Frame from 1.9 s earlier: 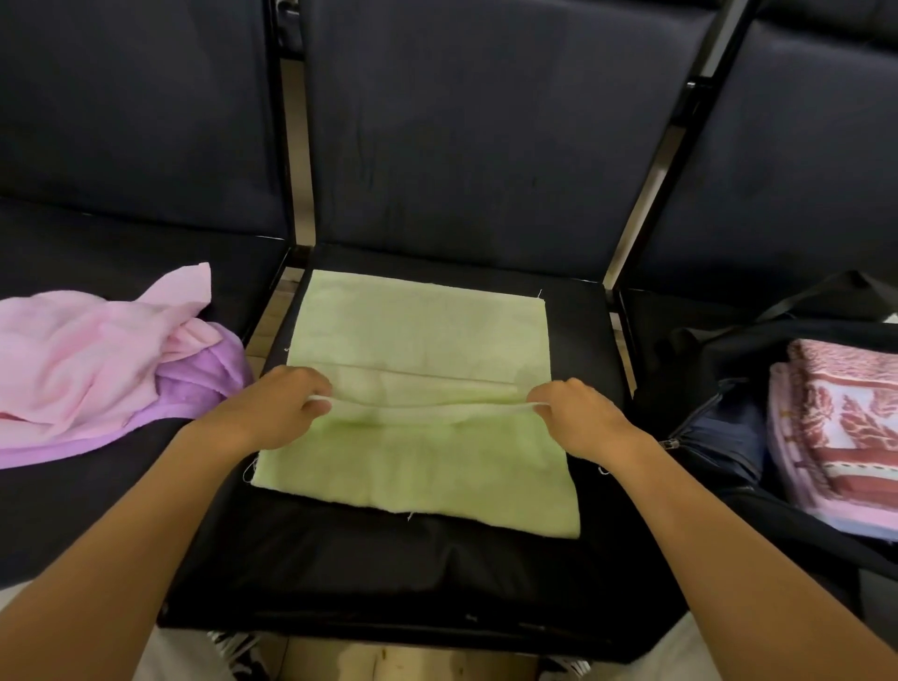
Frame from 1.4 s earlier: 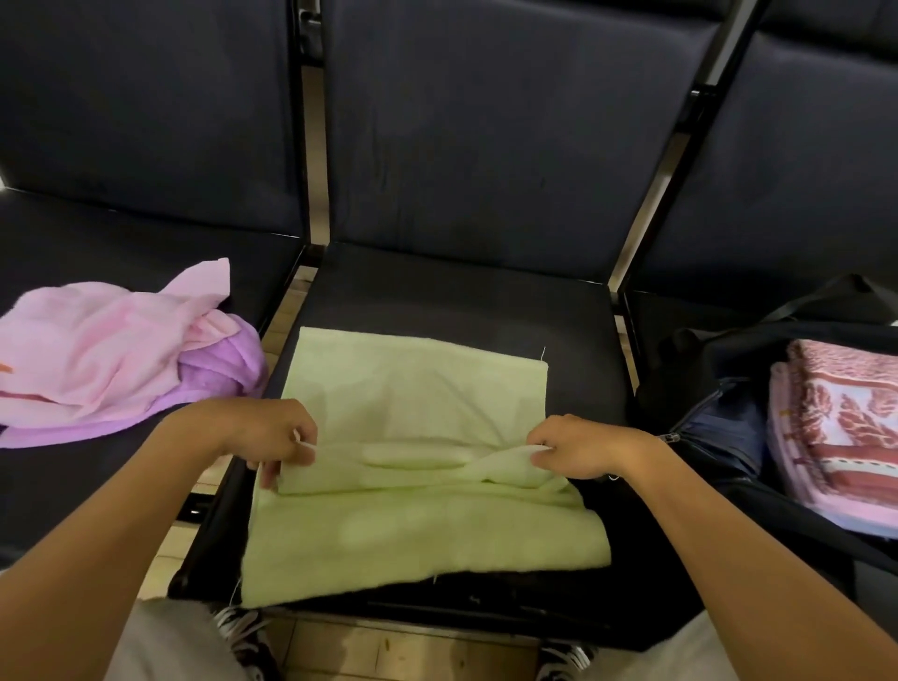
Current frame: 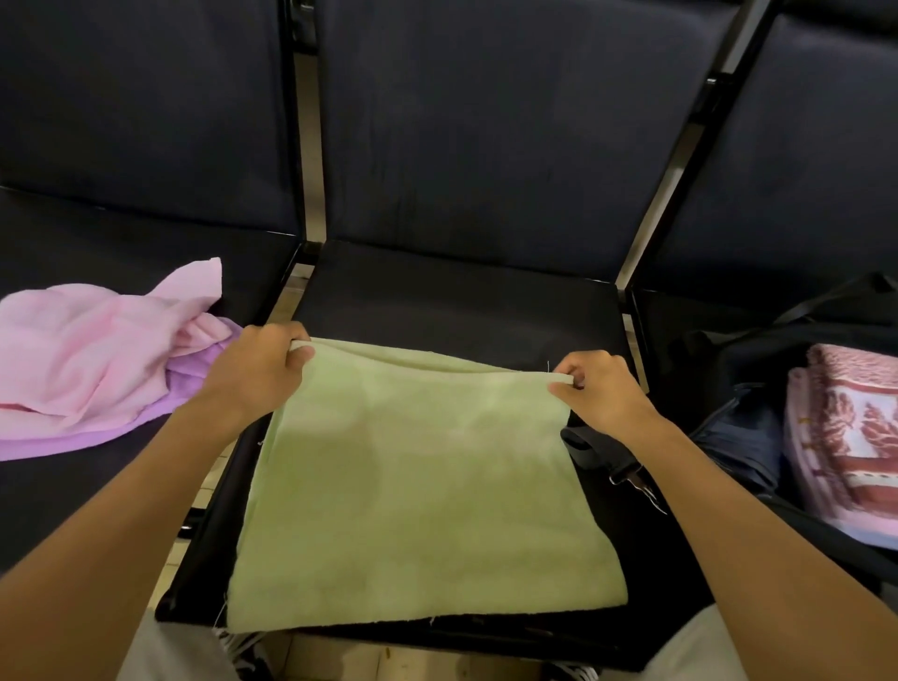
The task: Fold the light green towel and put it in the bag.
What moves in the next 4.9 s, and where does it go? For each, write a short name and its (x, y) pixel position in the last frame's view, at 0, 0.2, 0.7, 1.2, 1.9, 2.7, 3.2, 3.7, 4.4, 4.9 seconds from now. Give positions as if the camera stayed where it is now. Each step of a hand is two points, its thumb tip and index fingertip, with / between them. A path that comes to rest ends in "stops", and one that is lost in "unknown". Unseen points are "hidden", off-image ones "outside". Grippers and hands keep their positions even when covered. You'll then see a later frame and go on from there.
light green towel: (424, 489) (421, 480) (420, 483) (420, 481) (421, 473) (442, 362) (474, 339) (450, 343) (472, 393) (474, 401)
left hand: (308, 343)/(303, 350) (301, 327)/(298, 334) (317, 353)/(317, 350) (318, 361)/(313, 365) (319, 336)/(310, 336) (276, 227)/(279, 232) (247, 205)/(246, 181) (133, 201)/(121, 125) (164, 177)/(154, 173) (201, 186)/(210, 193)
right hand: (557, 383)/(554, 384) (551, 382)/(552, 386) (539, 395)/(542, 401) (532, 401)/(547, 399) (522, 364)/(538, 374) (639, 289)/(629, 267) (723, 282)/(733, 260) (761, 294)/(823, 268) (799, 261)/(788, 273) (775, 264)/(759, 303)

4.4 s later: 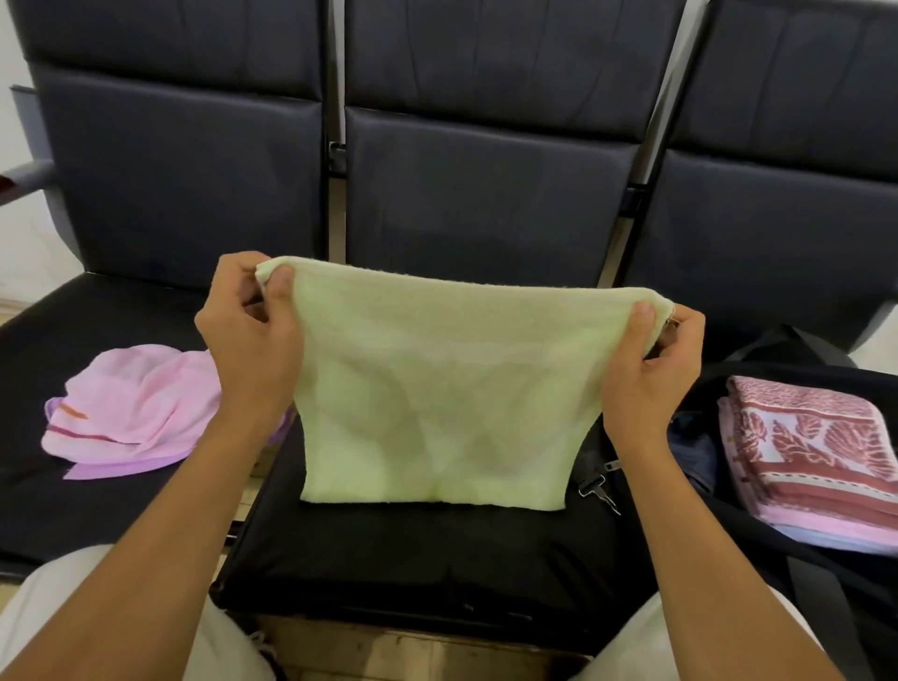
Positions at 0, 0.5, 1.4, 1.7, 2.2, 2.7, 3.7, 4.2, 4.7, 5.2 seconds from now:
light green towel: (449, 386) (452, 397) (454, 419) (457, 432) (473, 440) (475, 440) (488, 421) (455, 377) (444, 372) (452, 387)
left hand: (278, 263)/(280, 262) (292, 268)/(295, 271) (382, 301)/(383, 309) (438, 323)/(434, 324) (478, 333)/(478, 329) (478, 336)/(494, 346) (473, 394)/(446, 390) (410, 311)/(408, 300) (394, 279)/(392, 273) (400, 275)/(405, 290)
right hand: (646, 303)/(644, 311) (641, 306)/(633, 330) (553, 310)/(544, 328) (495, 336)/(490, 341) (483, 352)/(479, 349) (503, 350)/(495, 335) (541, 323)/(529, 314) (542, 322)/(531, 315) (540, 321)/(535, 302) (538, 317)/(524, 320)

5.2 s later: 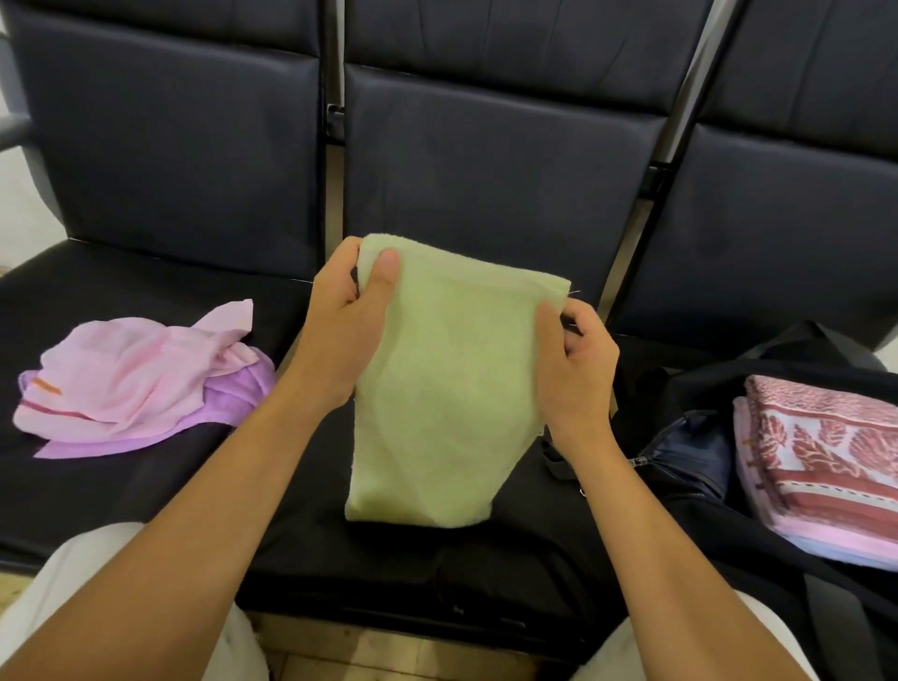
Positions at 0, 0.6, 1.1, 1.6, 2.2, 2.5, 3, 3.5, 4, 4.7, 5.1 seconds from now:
light green towel: (449, 379) (423, 394) (475, 416) (460, 399) (464, 394) (459, 386) (461, 399) (465, 427) (479, 350) (473, 357) (470, 347)
left hand: (394, 251)/(400, 268) (387, 304)/(402, 305) (427, 349)/(445, 346) (416, 329)/(435, 337) (441, 341)/(450, 339) (425, 327)/(434, 319) (427, 335)/(434, 337) (425, 355)/(426, 349) (426, 348)/(444, 343) (405, 308)/(422, 314) (389, 302)/(418, 291)
right hand: (549, 304)/(532, 307) (496, 342)/(469, 342) (523, 328)/(494, 334) (512, 341)/(489, 340) (508, 339)/(487, 338) (507, 343)/(485, 342) (509, 343)/(484, 342) (505, 352)/(482, 362) (515, 352)/(511, 349) (531, 338)/(516, 324) (531, 342)/(523, 318)

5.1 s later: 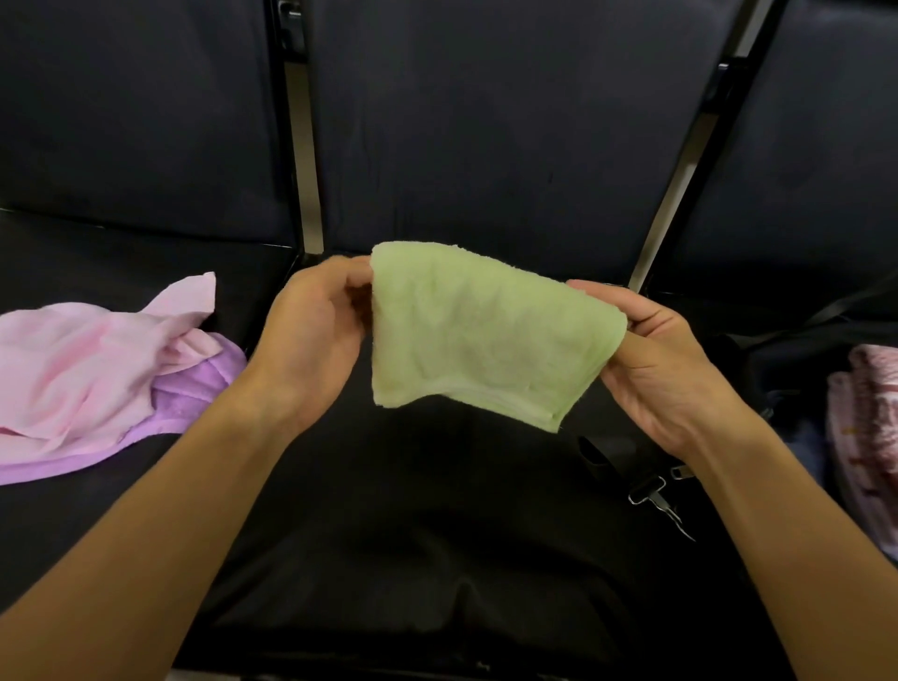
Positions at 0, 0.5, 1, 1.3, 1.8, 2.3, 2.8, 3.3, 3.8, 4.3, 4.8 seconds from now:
light green towel: (488, 334) (482, 362) (489, 352) (487, 321) (481, 365) (472, 369) (493, 346) (496, 355) (478, 390) (495, 384) (543, 375)
left hand: (369, 274)/(410, 255) (391, 258)/(408, 283) (402, 283)/(408, 259) (417, 275)/(411, 222) (428, 309)/(401, 246) (430, 316)/(425, 298) (426, 322)/(437, 281) (429, 302)/(444, 281) (416, 308)/(414, 311) (434, 315)/(447, 297) (496, 348)/(473, 295)
right hand: (577, 323)/(566, 288) (578, 322)/(566, 290) (582, 300)/(558, 283) (590, 292)/(556, 280) (577, 313)/(535, 310) (580, 320)/(519, 319) (576, 312)/(542, 296) (588, 297)/(559, 300) (556, 315)/(516, 339) (554, 318)/(532, 329) (606, 331)/(585, 327)

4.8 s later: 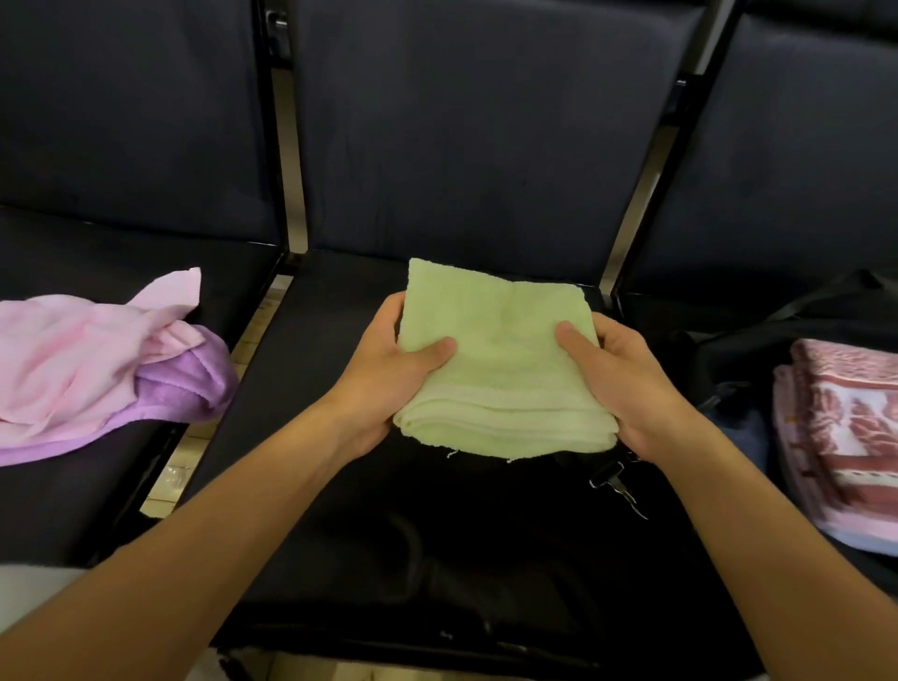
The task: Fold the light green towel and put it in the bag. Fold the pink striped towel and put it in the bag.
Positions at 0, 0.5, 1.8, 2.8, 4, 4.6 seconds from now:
light green towel: (502, 362) (703, 400) (897, 419) (885, 424) hidden hidden
pink striped towel: (73, 362) (73, 362) (73, 362) (73, 362) (73, 362) outside
left hand: (458, 336)/(439, 288) (660, 378)/(643, 322) outside (894, 439)/(879, 385) (212, 388)/(214, 368) (129, 393)/(120, 357)
right hand: (561, 322)/(543, 319) (815, 358)/(790, 358) outside outside (275, 367)/(280, 339) (133, 399)/(130, 376)

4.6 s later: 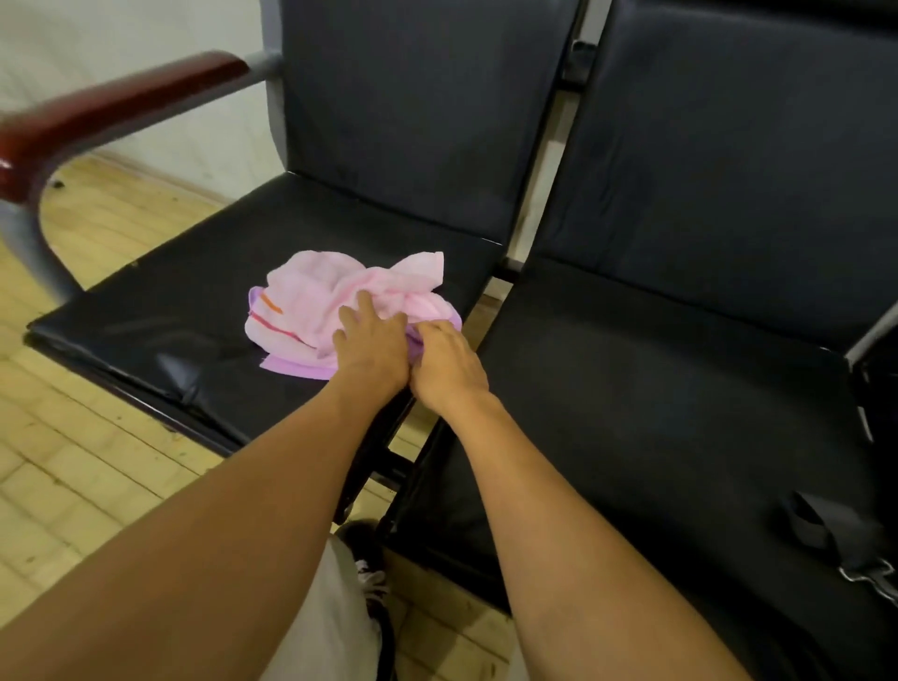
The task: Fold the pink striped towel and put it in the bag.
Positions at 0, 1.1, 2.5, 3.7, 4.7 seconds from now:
pink striped towel: (334, 302) (361, 304) hidden hidden outside
left hand: (402, 346)/(397, 314) (491, 299)/(476, 313) unknown
right hand: (413, 351)/(407, 332) (504, 310)/(502, 313) unknown

